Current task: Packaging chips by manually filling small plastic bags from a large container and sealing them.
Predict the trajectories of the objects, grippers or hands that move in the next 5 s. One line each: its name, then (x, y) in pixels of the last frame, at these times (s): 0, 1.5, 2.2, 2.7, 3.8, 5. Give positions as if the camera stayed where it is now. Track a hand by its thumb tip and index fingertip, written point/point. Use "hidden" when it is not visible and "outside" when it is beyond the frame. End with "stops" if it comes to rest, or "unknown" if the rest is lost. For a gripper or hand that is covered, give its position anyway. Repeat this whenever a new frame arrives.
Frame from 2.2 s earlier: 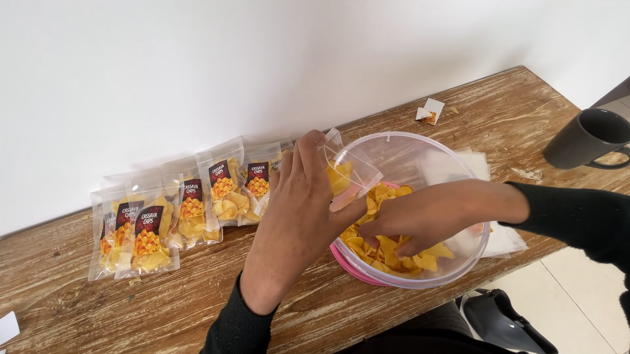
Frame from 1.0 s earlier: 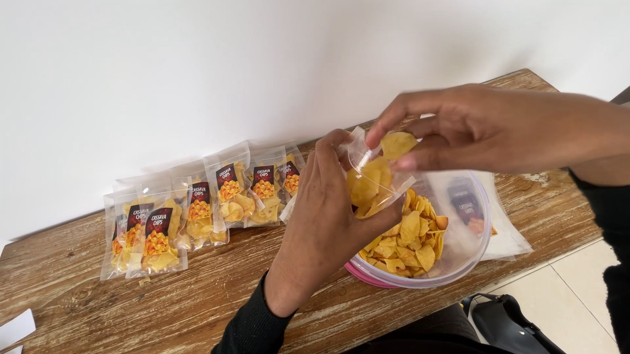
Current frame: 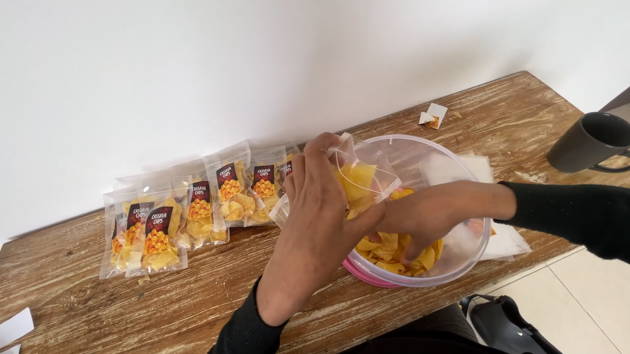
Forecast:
clear cassava chips zip bag: (354, 185) (374, 225) (359, 248) (363, 247) (315, 225) (220, 216)
left hand: (380, 210)/(345, 148) (410, 243)/(380, 164) (393, 271)/(394, 189) (399, 268)/(374, 186) (318, 200)/(312, 186) (173, 181)/(175, 183)
right hand: (407, 266)/(386, 245) (439, 241)/(380, 205) (406, 273)/(377, 259) (427, 261)/(382, 257) (361, 204)/(365, 214) (210, 175)/(215, 169)

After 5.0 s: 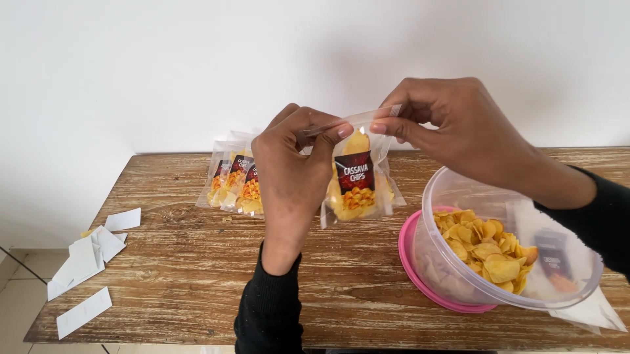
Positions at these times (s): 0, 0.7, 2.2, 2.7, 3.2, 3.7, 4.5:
clear cassava chips zip bag: (355, 169) (347, 164) (310, 159) stops
clear cassava chips zip bag: (553, 261) (553, 261) (553, 261) (553, 261) (556, 257) (599, 324) outside
left hand: (343, 125)/(346, 127) (300, 130)/(318, 132) (312, 129)/(285, 91) outside (621, 324)/(611, 286) outside outside
right hand: (375, 129)/(376, 127) (357, 116)/(372, 121) (380, 185)/(355, 149) outside (621, 301)/(596, 286) outside outside

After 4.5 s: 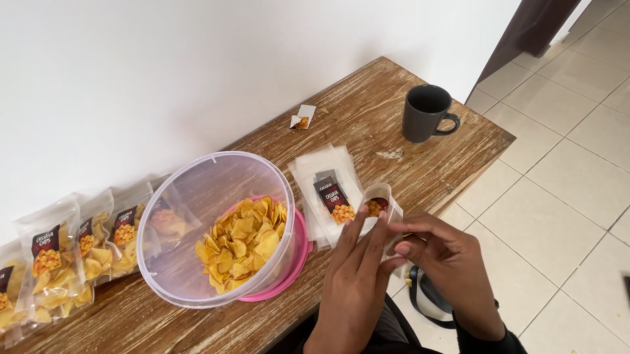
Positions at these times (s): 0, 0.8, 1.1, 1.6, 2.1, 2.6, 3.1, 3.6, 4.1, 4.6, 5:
clear cassava chips zip bag: (382, 216) (398, 218) (386, 215) (349, 218) (348, 211) (362, 169) (105, 179) (175, 172) (209, 183) (205, 192) (218, 185)
handful of yellow chips: hidden hidden hidden hidden hidden hidden hidden hidden hidden (226, 166) (190, 178)
left hand: (405, 258)/(386, 217) (378, 263)/(372, 283) (384, 281)/(380, 294) (368, 267)/(360, 265) (374, 265)/(374, 275) (390, 232)/(392, 278) (95, 215)/outside (140, 216)/(63, 152) (169, 221)/(126, 166) (181, 232)/(132, 178) (197, 224)/(143, 169)
right hand: (397, 248)/(389, 227) (399, 254)/(406, 271) (404, 263)/(414, 281) (389, 256)/(404, 254) (420, 303)/(376, 233) (439, 308)/(408, 186) (230, 196)/(207, 194) (279, 264)/(243, 254) (277, 264)/(257, 247) (231, 169)/(228, 169) (189, 169)/(184, 168)

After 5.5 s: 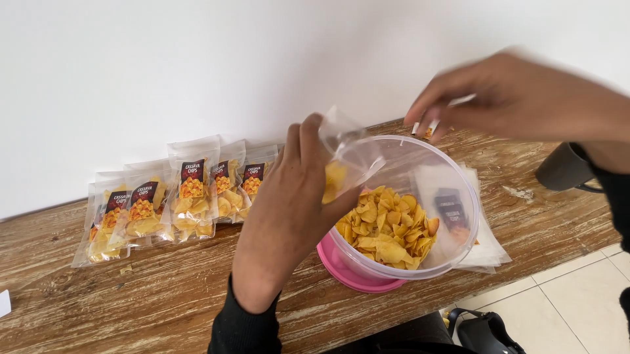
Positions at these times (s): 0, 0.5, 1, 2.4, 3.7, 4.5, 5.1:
clear cassava chips zip bag: (337, 165) (338, 192) (346, 193) (361, 181) (373, 178) (356, 167) (341, 191)
left hand: (362, 192)/(327, 125) (362, 223)/(330, 175) (362, 228)/(335, 168) (379, 212)/(352, 142) (403, 205)/(369, 136) (386, 196)/(350, 126) (363, 223)/(344, 161)
right hand: (431, 119)/(409, 125) (404, 274)/(352, 236) (394, 256)/(357, 257) (420, 172)/(397, 162) (406, 141)/(395, 129) (425, 155)/(380, 137) (397, 257)/(360, 220)

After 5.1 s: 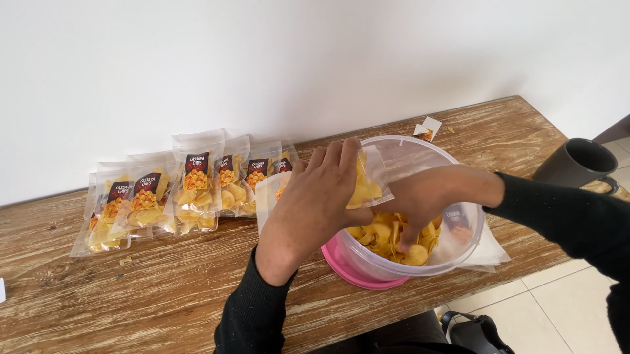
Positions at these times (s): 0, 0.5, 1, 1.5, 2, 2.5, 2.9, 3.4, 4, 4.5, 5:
clear cassava chips zip bag: (349, 185) (353, 184) (371, 185) (387, 181) (391, 178) (400, 171) (395, 168) (393, 162) (447, 26) (394, 130) (392, 129)
handful of yellow chips: hidden (416, 202) (441, 153) (422, 140) (410, 157) hidden hidden hidden hidden hidden hidden
left hand: (370, 218)/(354, 155) (379, 223)/(354, 157) (391, 221)/(362, 146) (404, 218)/(374, 136) (410, 209)/(389, 136) (420, 204)/(391, 136) (406, 196)/(387, 137) (414, 188)/(383, 124) (342, 124)/(254, 53) (370, 134)/(314, 59) (373, 136)/(332, 74)
right hand: (401, 252)/(364, 216) (412, 221)/(397, 201) (448, 154)/(437, 135) (432, 144)/(434, 128) (423, 157)/(406, 136) (426, 154)/(417, 118) (431, 167)/(401, 137) (419, 177)/(410, 160) outside (419, 116)/(412, 118) (424, 115)/(413, 112)

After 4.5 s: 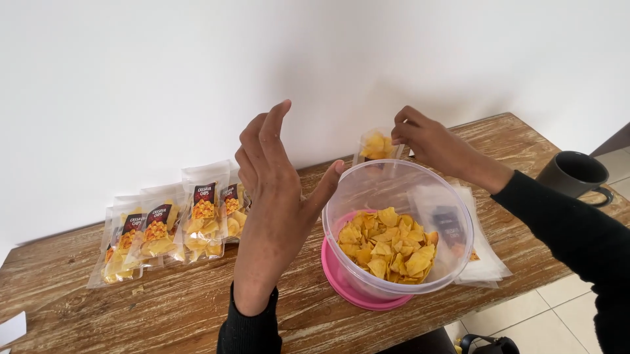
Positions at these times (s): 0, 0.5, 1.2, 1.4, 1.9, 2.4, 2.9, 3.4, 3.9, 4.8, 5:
clear cassava chips zip bag: (377, 157) (376, 156) (312, 160) (295, 182) (291, 228) (206, 202) (143, 191) (169, 211) (169, 225) stops
clear cassava chips zip bag: (454, 234) (454, 234) (454, 234) (454, 234) (454, 234) (454, 234) (454, 234) (454, 234) (454, 234) (500, 225) (520, 280)
left hand: (344, 166)/(291, 107) (348, 168)/(309, 116) (321, 151)/(310, 135) (295, 169)/(277, 145) (276, 188)/(275, 189) (154, 164)/(166, 163) (44, 182)/(22, 159) (167, 219)/(150, 190) (495, 308)/(487, 237) (529, 259)/(510, 245) (527, 266)/(537, 273)
right hand: (403, 141)/(397, 144) (409, 141)/(397, 138) (354, 125)/(349, 129) (322, 152)/(317, 145) (305, 189)/(308, 187) (204, 161)/(218, 158) (131, 133)/(124, 151) (185, 172)/(166, 155) (464, 211)/(444, 200) (557, 270)/(525, 263) (568, 345)/(536, 313)

